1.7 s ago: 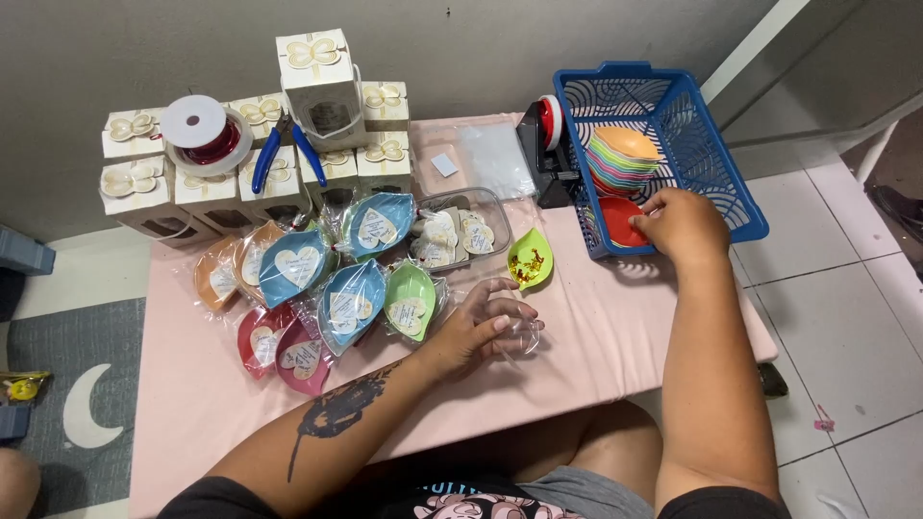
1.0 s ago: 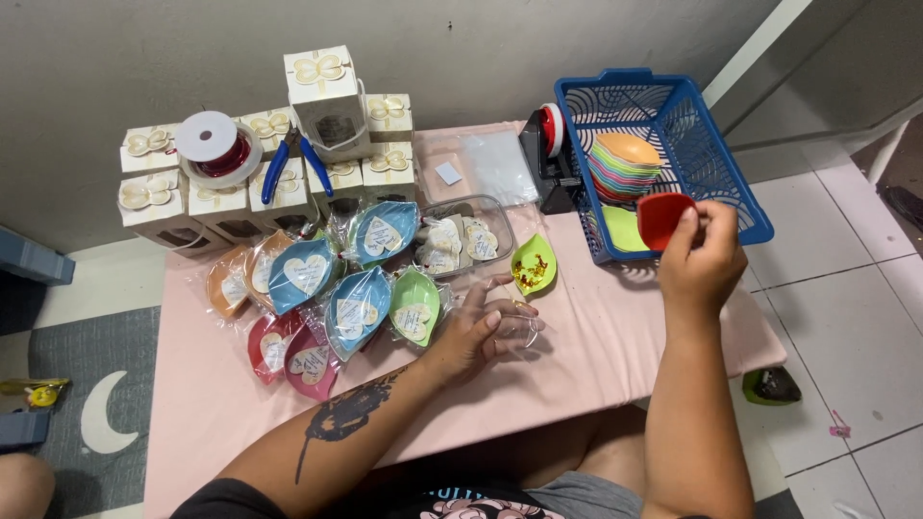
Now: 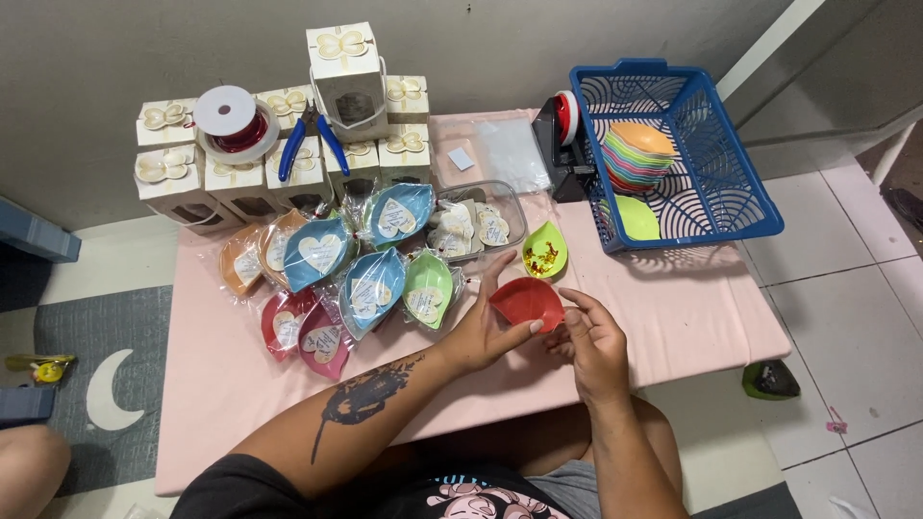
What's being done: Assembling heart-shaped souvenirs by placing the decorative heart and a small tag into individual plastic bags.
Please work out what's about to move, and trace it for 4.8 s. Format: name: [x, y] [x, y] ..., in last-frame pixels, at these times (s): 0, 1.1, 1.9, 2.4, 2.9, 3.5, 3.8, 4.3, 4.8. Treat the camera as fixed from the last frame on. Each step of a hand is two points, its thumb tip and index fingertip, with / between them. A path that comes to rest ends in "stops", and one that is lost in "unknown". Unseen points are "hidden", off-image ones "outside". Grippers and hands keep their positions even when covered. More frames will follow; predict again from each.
red leaf-shaped dish: [526, 304] [537, 313] [531, 328] [541, 336] [541, 354] [524, 358] [516, 360] [512, 374] [512, 376]
small clear plastic bag: [522, 316] [537, 312] [533, 324] [541, 330] [542, 346] [524, 358] [516, 362] [515, 371] [515, 373]
left hand: [533, 322]/[511, 247] [518, 317]/[539, 275] [521, 314]/[544, 281] [521, 305]/[539, 279] [505, 284]/[554, 309] [531, 330]/[563, 327] [519, 319]/[561, 334] [521, 335]/[560, 359] [526, 334]/[564, 356]
right hand: [570, 308]/[563, 292] [572, 303]/[575, 285] [570, 306]/[562, 299] [591, 301]/[572, 300] [591, 308]/[568, 315] [668, 306]/[718, 288] [591, 269]/[582, 260] [505, 221]/[499, 214] [495, 232]/[486, 206]

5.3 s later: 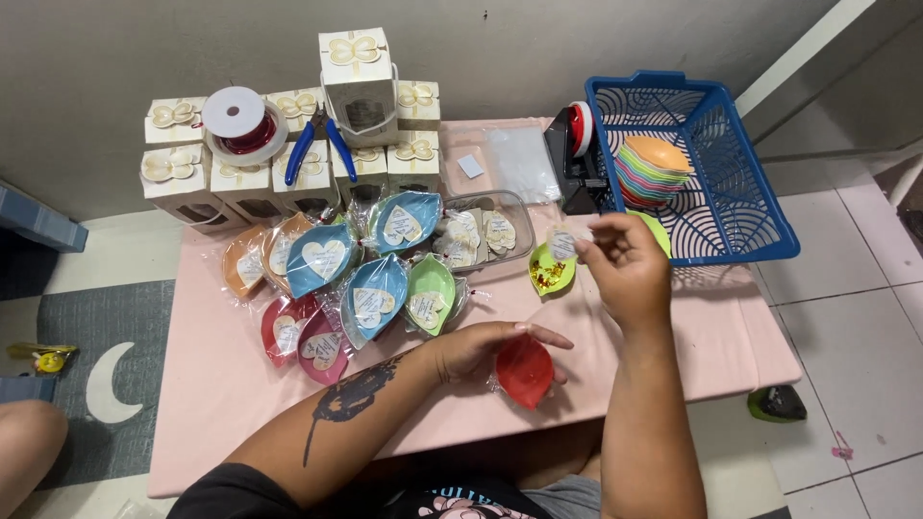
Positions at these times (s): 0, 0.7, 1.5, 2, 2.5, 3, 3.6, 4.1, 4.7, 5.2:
red leaf-shaped dish: [524, 371] [526, 363] [526, 360] [529, 357] [535, 349] [530, 334] [523, 339] [507, 319] [509, 323] [517, 356]
small clear plastic bag: [524, 369] [526, 364] [526, 360] [530, 357] [539, 349] [542, 338] [532, 340] [508, 321] [512, 320] [519, 354]
cream heart with small printed tag: [567, 241] [583, 290] [553, 324] [530, 353] [536, 346] [525, 337] [520, 343] hidden hidden hidden
left hand: [523, 327]/[569, 345] [524, 316]/[564, 328] [524, 314]/[555, 327] [531, 309]/[564, 323] [536, 338]/[539, 294] [533, 356]/[535, 299] [536, 362]/[531, 311] [498, 305]/[526, 286] [500, 307]/[528, 286] [535, 346]/[562, 348]
right hand: [583, 242]/[597, 221] [599, 288]/[609, 282] [572, 308]/[570, 302] [558, 310]/[557, 313] [572, 327]/[570, 320] [578, 334]/[576, 326] [584, 353]/[579, 338] [522, 398]/[512, 370] [514, 387]/[513, 347] [568, 373]/[589, 324]

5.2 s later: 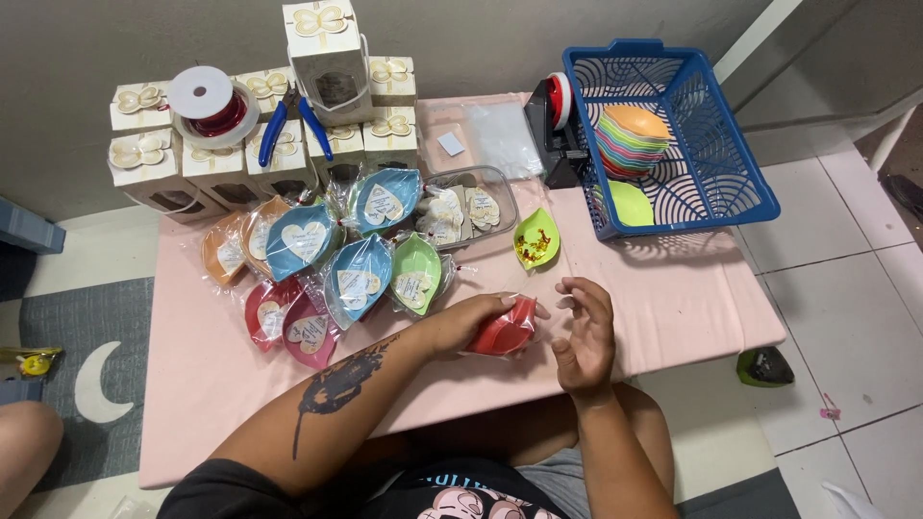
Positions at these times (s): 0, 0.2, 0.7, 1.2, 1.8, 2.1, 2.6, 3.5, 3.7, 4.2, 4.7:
red leaf-shaped dish: [505, 329] [506, 335] [502, 343] [505, 337] [506, 320] [484, 289] [496, 295] [509, 302] [515, 314] [521, 314] [510, 304]
small clear plastic bag: [506, 326] [512, 333] [509, 337] [511, 331] [507, 316] [486, 289] [497, 293] [514, 299] [520, 309] [534, 318] [525, 308]
left hand: [522, 316]/[550, 319] [515, 311]/[535, 317] [528, 336]/[533, 357] [517, 327]/[536, 327] [512, 299]/[542, 291] [471, 275]/[497, 246] [498, 284]/[516, 256] [516, 303]/[537, 294] [524, 323]/[541, 302] [522, 338]/[538, 296] [515, 322]/[517, 277]
right hand: [555, 340]/[574, 292] [554, 324]/[559, 322] [545, 317]/[544, 321] [545, 308]/[542, 328] [570, 313]/[578, 291] [511, 345]/[502, 308] [514, 338]/[508, 293] [540, 327]/[526, 300] [539, 319]/[538, 309] [543, 317]/[562, 302] [542, 328]/[564, 306]

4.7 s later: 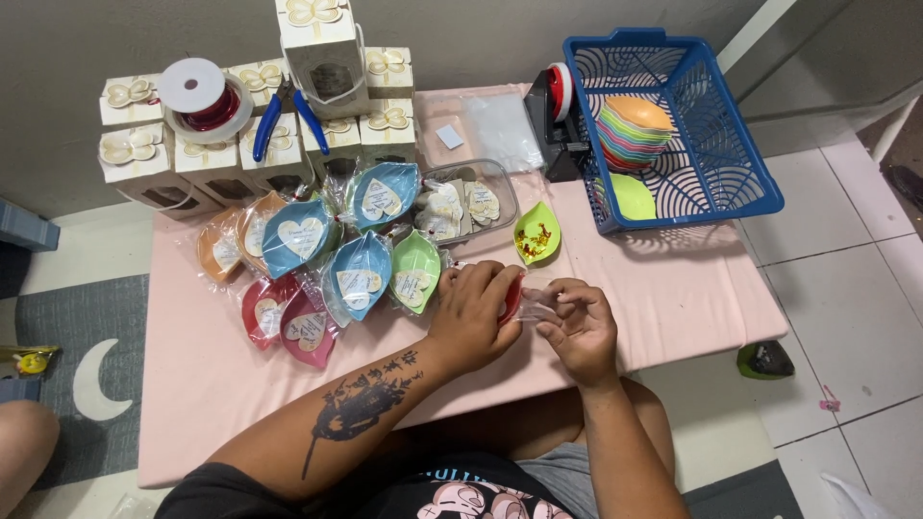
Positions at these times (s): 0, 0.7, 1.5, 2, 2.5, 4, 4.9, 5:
red leaf-shaped dish: [511, 298] [500, 282] [512, 309] [517, 312] [519, 318] [493, 356] stops
small clear plastic bag: [526, 303] [503, 283] [520, 304] [527, 308] [530, 314] [503, 350] stops
left hand: [516, 317]/[518, 271] [501, 290]/[518, 271] [527, 324]/[528, 293] [530, 329]/[525, 288] [528, 336]/[535, 303] [520, 345]/[539, 350] [528, 325]/[539, 359] [528, 328]/[536, 358]
right hand: [543, 323]/[565, 301] [509, 341]/[509, 305] [529, 329]/[523, 300] [535, 310]/[537, 307] [544, 316]/[551, 318] [546, 318]/[535, 314] [537, 328]/[533, 331] [540, 327]/[534, 333]

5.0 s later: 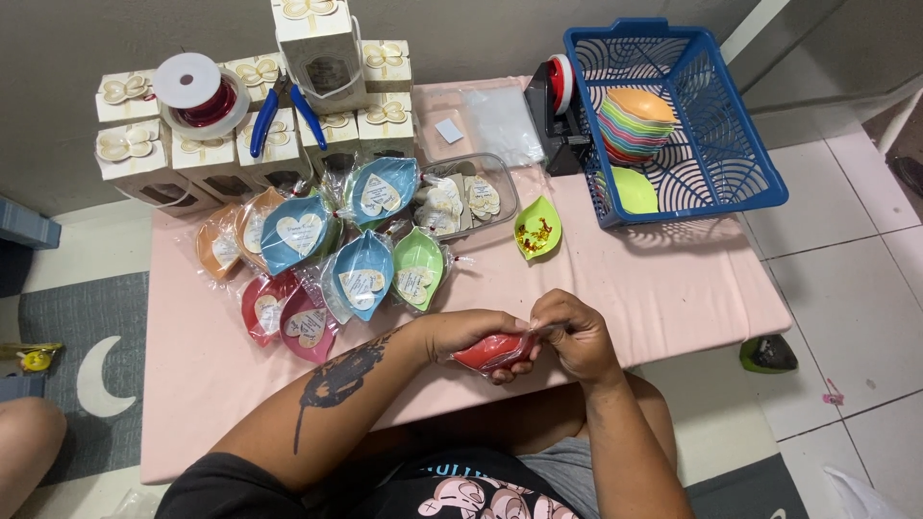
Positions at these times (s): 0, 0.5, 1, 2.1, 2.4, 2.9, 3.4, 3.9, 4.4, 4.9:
red leaf-shaped dish: [493, 350] [511, 304] [516, 321] [518, 361] [511, 351] [492, 361] [504, 361] [503, 356] [491, 358] [486, 362]
small clear plastic bag: [499, 349] [523, 301] [526, 317] [520, 356] [512, 348] [496, 357] [505, 358] [506, 353] [495, 355] [491, 359]
cream heart with small printed tag: hidden hidden hidden [514, 368] [502, 358] [480, 369] [494, 363] [493, 358] [481, 362] [477, 368]
left hand: [527, 324]/[535, 355] [519, 318]/[520, 300] [531, 331]/[525, 308] [533, 314]/[552, 338] [529, 308]/[549, 321] [530, 324]/[538, 360] [547, 332]/[548, 351] [533, 327]/[545, 330] [528, 313]/[534, 347] [527, 319]/[532, 357]
right hand: [539, 323]/[533, 329] [560, 312]/[557, 284] [537, 319]/[542, 310] [536, 321]/[541, 320] [534, 308]/[538, 306] [534, 333]/[537, 334] [541, 320]/[542, 321] [536, 325]/[530, 304] [533, 328]/[531, 326] [531, 328]/[528, 331]

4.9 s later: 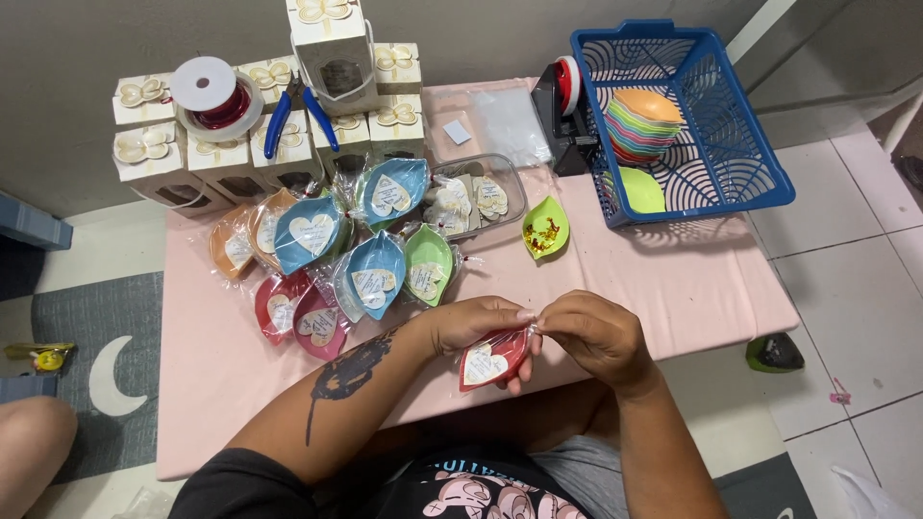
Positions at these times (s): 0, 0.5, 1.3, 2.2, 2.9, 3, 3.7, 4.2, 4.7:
left hand: [533, 316]/[538, 354] [546, 323]/[553, 339] [540, 321]/[547, 341] [540, 312]/[546, 328] [541, 320]/[547, 337] stops
right hand: [538, 325]/[535, 328] [549, 306]/[541, 309] [548, 316]/[544, 317] [564, 241]/[556, 237] [553, 224]/[550, 220] [560, 218]/[554, 215] [560, 225]/[550, 219] [558, 227]/[554, 222] [549, 236]/[545, 234]

